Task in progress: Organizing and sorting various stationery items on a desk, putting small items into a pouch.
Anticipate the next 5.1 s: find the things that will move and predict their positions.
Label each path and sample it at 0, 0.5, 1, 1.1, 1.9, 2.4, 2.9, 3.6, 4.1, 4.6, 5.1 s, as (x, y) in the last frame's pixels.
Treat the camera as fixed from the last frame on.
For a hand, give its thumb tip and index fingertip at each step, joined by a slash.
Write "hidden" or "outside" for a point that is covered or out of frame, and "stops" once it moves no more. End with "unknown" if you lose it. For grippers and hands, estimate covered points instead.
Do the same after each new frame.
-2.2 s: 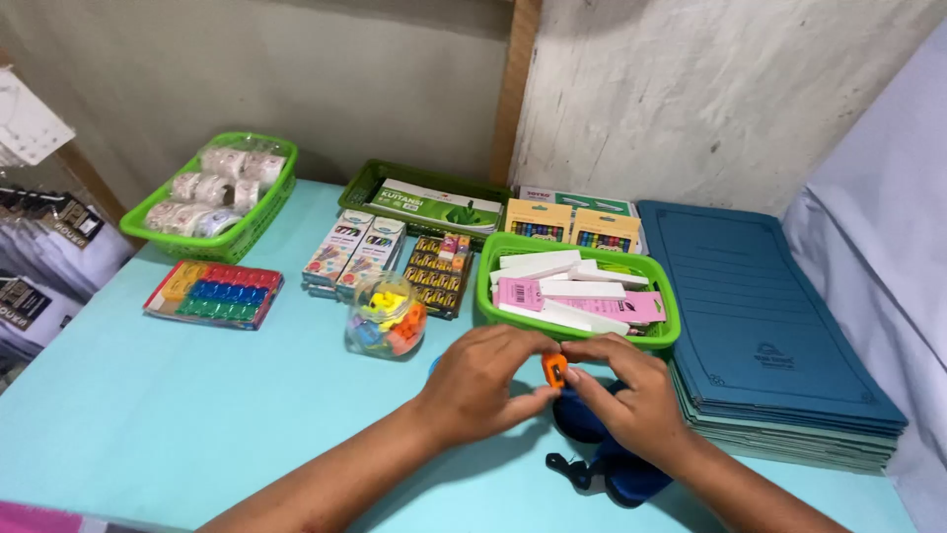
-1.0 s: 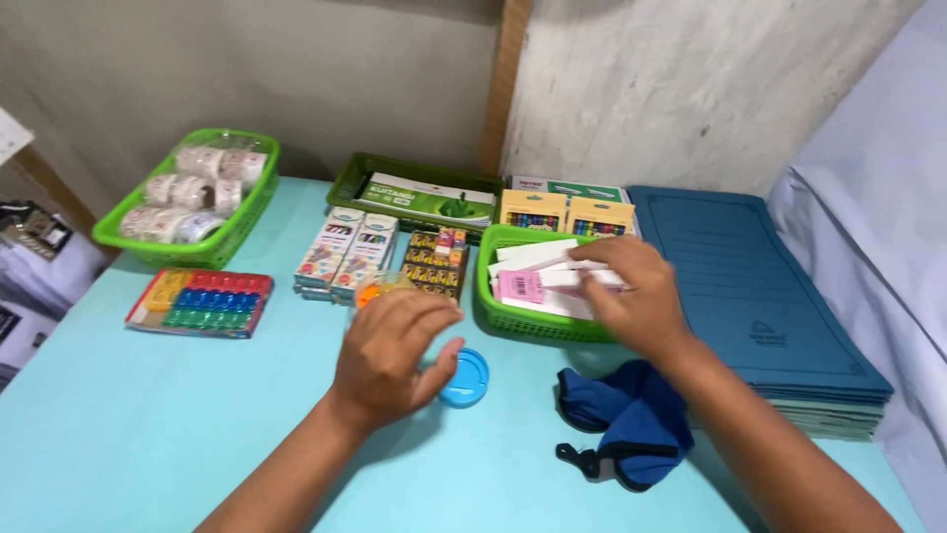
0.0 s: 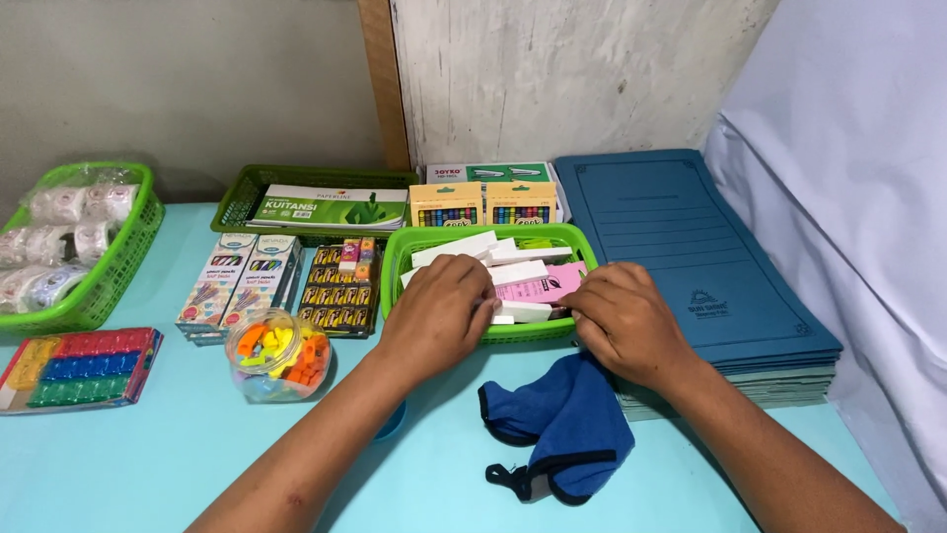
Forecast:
slim white box: hidden hidden (473, 403) (484, 404) (474, 448) (486, 439) stops
blue fabric pouch with black trim: (562, 426) (562, 426) (573, 444) (570, 444) (572, 443) (563, 446) (546, 443) (566, 442) (564, 440) (567, 424) (567, 424)
left hand: (491, 304)/(484, 294) (446, 277)/(451, 269) (452, 408)/(453, 390) (465, 430)/(464, 412) (484, 512)/(496, 387) (482, 507)/(488, 363) (485, 516)/(492, 354) (488, 513)/(495, 362) (462, 480)/(458, 349) (417, 356)/(419, 338) (419, 387)/(418, 376)
right hand: (580, 320)/(566, 303) (522, 419)/(520, 386) (547, 406)/(536, 380) (544, 412)/(541, 390) (538, 410)/(532, 385) (530, 413)/(522, 381) (518, 420)/(498, 397) (531, 397)/(528, 374) (526, 402)/(522, 370) (569, 351)/(569, 331) (574, 368)/(571, 353)

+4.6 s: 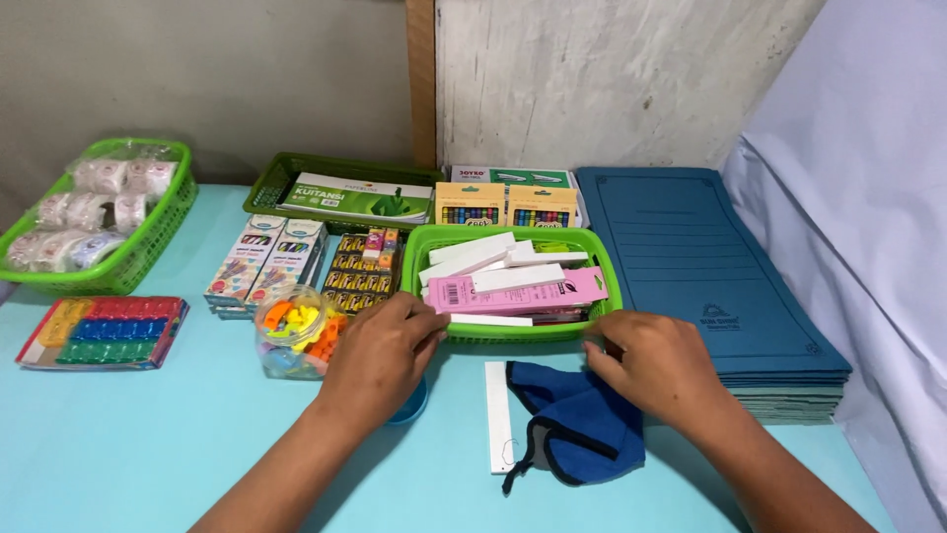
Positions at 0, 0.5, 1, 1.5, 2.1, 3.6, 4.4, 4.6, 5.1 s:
lime green pencil sharpener: (552, 249) (552, 249) (552, 249) hidden hidden (518, 390) (526, 393) (524, 392) (523, 383)
blue fabric pouch with black trim: (577, 422) (577, 422) (577, 422) (577, 422) (577, 422) (557, 431) (570, 432) stops
left hand: (440, 338)/(443, 321) (439, 368)/(439, 358) (440, 356)/(439, 342) (490, 391)/(498, 353) (479, 384)/(486, 344) (507, 395)/(502, 375) (521, 409)/(522, 385) (517, 402)/(516, 379) (513, 393)/(516, 373)
right hand: (586, 346)/(586, 328) (589, 364)/(586, 350) (586, 356)/(587, 345) (543, 242)/(563, 238) (538, 251)/(554, 237) (550, 404)/(537, 373) (541, 399)/(553, 377) (538, 414)/(549, 385) (544, 402)/(548, 383)

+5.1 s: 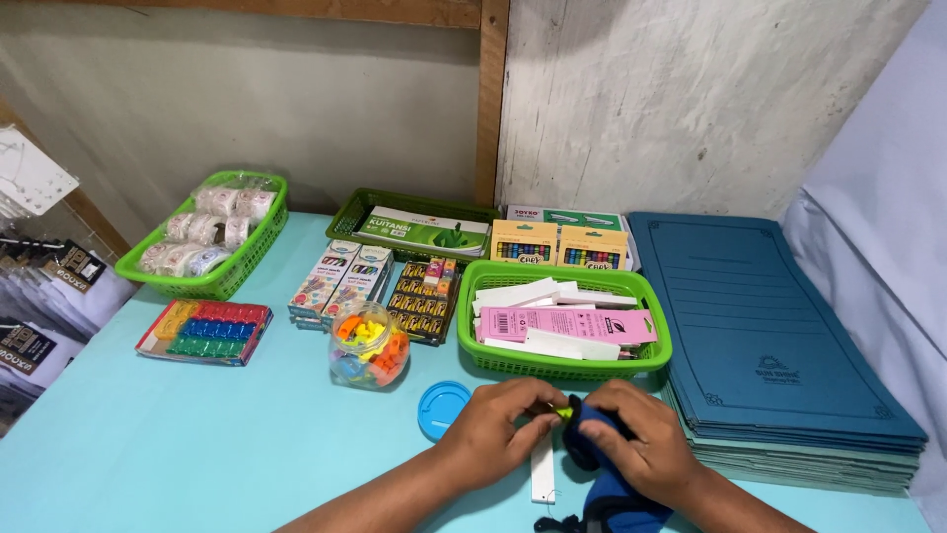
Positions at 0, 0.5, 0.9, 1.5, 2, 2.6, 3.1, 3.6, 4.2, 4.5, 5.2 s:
lime green pencil sharpener: (564, 412) (531, 388) (528, 398) (529, 408) (547, 415) (552, 423) (554, 427) (554, 428) (557, 443) (555, 431) (557, 423)
blue fabric pouch with black trim: (610, 471) (607, 473) (607, 478) (613, 483) (615, 489) (615, 494) (620, 500) (616, 511) (622, 503) (624, 500) (621, 488)
left hand: (553, 420)/(558, 401) (537, 401)/(543, 359) (544, 401)/(549, 375) (536, 430)/(550, 389) (549, 443)/(555, 378) (552, 448)/(564, 382) (554, 454)/(566, 383) (553, 456)/(567, 387) (553, 462)/(574, 388) (551, 451)/(559, 403) (547, 443)/(554, 399)
right hand: (583, 434)/(588, 415) (592, 415)/(594, 392) (586, 424)/(584, 402) (582, 427)/(579, 408) (577, 432)/(572, 413) (574, 439)/(569, 420) (578, 441)/(575, 424) (577, 458)/(571, 441) (582, 443)/(573, 423) (581, 441)/(574, 426) (586, 433)/(579, 421)

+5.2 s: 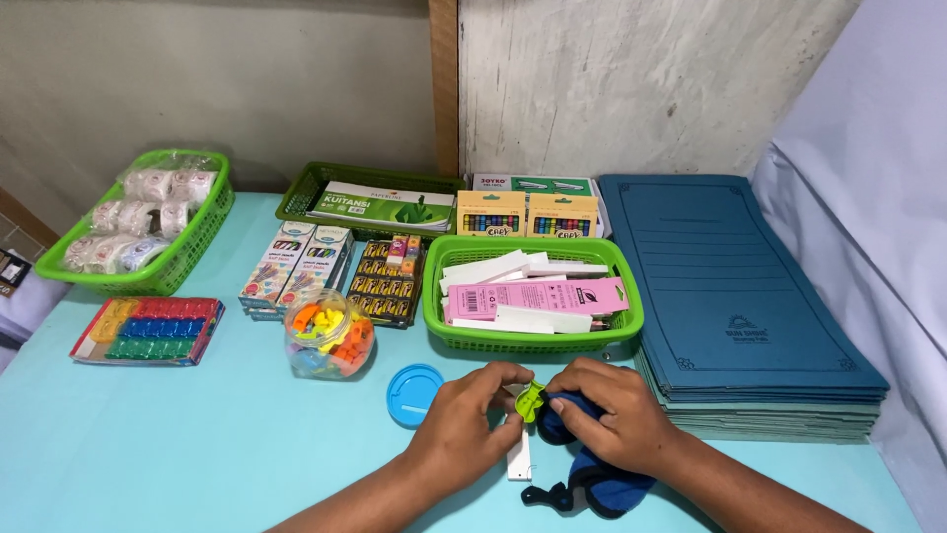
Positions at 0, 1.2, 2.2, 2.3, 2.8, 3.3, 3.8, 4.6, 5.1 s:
lime green pencil sharpener: (528, 401) (518, 388) (531, 400) (532, 397) (535, 393) (531, 393) (488, 371) hidden hidden
blue fabric pouch with black trim: (595, 462) (595, 456) (597, 459) (598, 462) (597, 463) (598, 466) (584, 472) (570, 424) (570, 424)
left hand: (519, 422)/(525, 376) (522, 406)/(530, 370) (529, 420)/(534, 382) (528, 416)/(541, 371) (521, 403)/(540, 363) (516, 400)/(532, 368) (479, 393)/(485, 359) (320, 362)/(286, 279) (343, 383)/(313, 302)
right hand: (558, 409)/(552, 396) (565, 395)/(562, 379) (568, 406)/(563, 396) (567, 410)/(563, 401) (560, 407)/(562, 397) (561, 409)/(561, 399) (547, 393)/(540, 371) (378, 418)/(371, 360) (406, 431)/(370, 381)

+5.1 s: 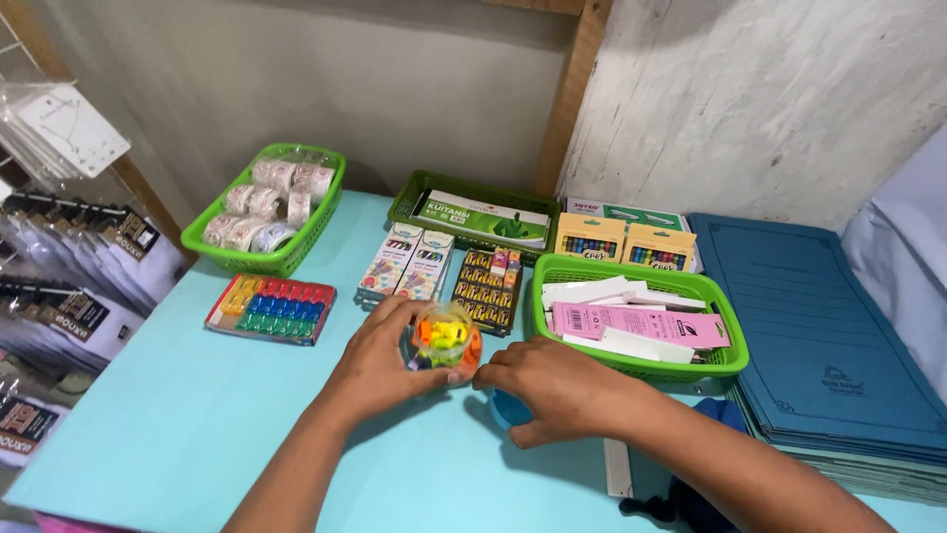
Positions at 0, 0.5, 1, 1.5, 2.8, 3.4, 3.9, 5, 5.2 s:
clear plastic jar of colorful sharpeners: (442, 343) (464, 375) (463, 372) (461, 372) (477, 388) (455, 366) (429, 345) (349, 200) (346, 196)
round blue jar lid: (509, 409) (481, 352) (494, 366) (493, 364) (495, 350) (491, 354) (475, 322) (342, 201) (343, 209)
left hand: (456, 382)/(431, 302) (486, 407)/(472, 328) (485, 411)/(472, 323) (486, 419)/(471, 327) (491, 423)/(481, 323) (466, 415)/(453, 309) (423, 404)/(406, 316) (333, 197)/(340, 207) (337, 205)/(328, 201)
right hand: (519, 437)/(484, 384) (490, 394)/(508, 353) (503, 397)/(480, 339) (483, 409)/(491, 333) (476, 351)/(508, 332) (470, 370)/(496, 324) (475, 348)/(468, 301) (347, 186)/(370, 191) (359, 204)/(367, 196)

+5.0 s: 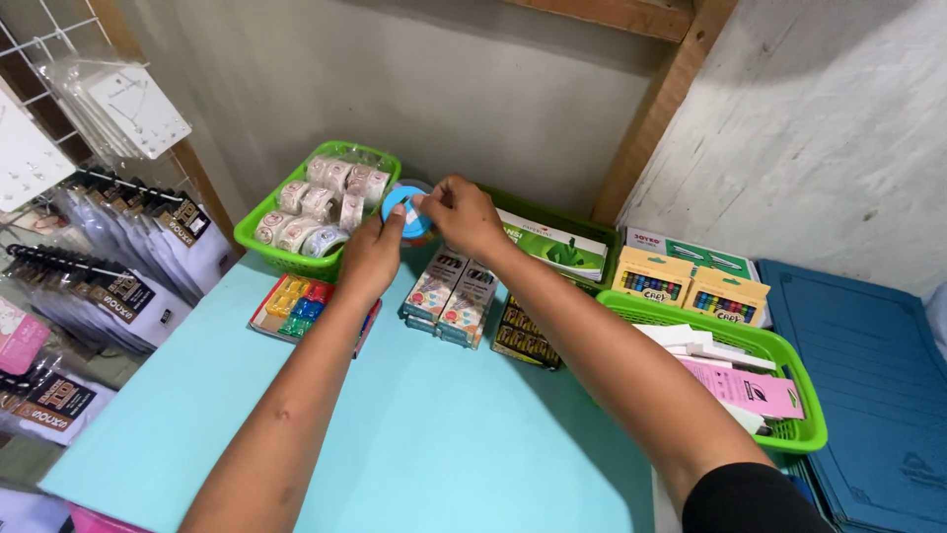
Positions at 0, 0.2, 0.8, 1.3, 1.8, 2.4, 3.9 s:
slim white box: (661, 503) (661, 503) (661, 503) (661, 503) (661, 503) (661, 503) (652, 475)
blue fabric pouch with black trim: (785, 523) (785, 523) (785, 523) (785, 523) (785, 523) outside outside
left hand: (399, 208)/(400, 217) (398, 215)/(388, 209) (403, 211)/(390, 183) (435, 211)/(416, 177) (606, 317)/(601, 289) (660, 484)/(650, 467) (663, 507)/(657, 474)
right hand: (415, 198)/(435, 204) (422, 216)/(429, 208) (441, 228)/(431, 204) (473, 244)/(460, 206) (778, 377)/(762, 330) (722, 525)/(709, 473) (712, 493)/(721, 485)

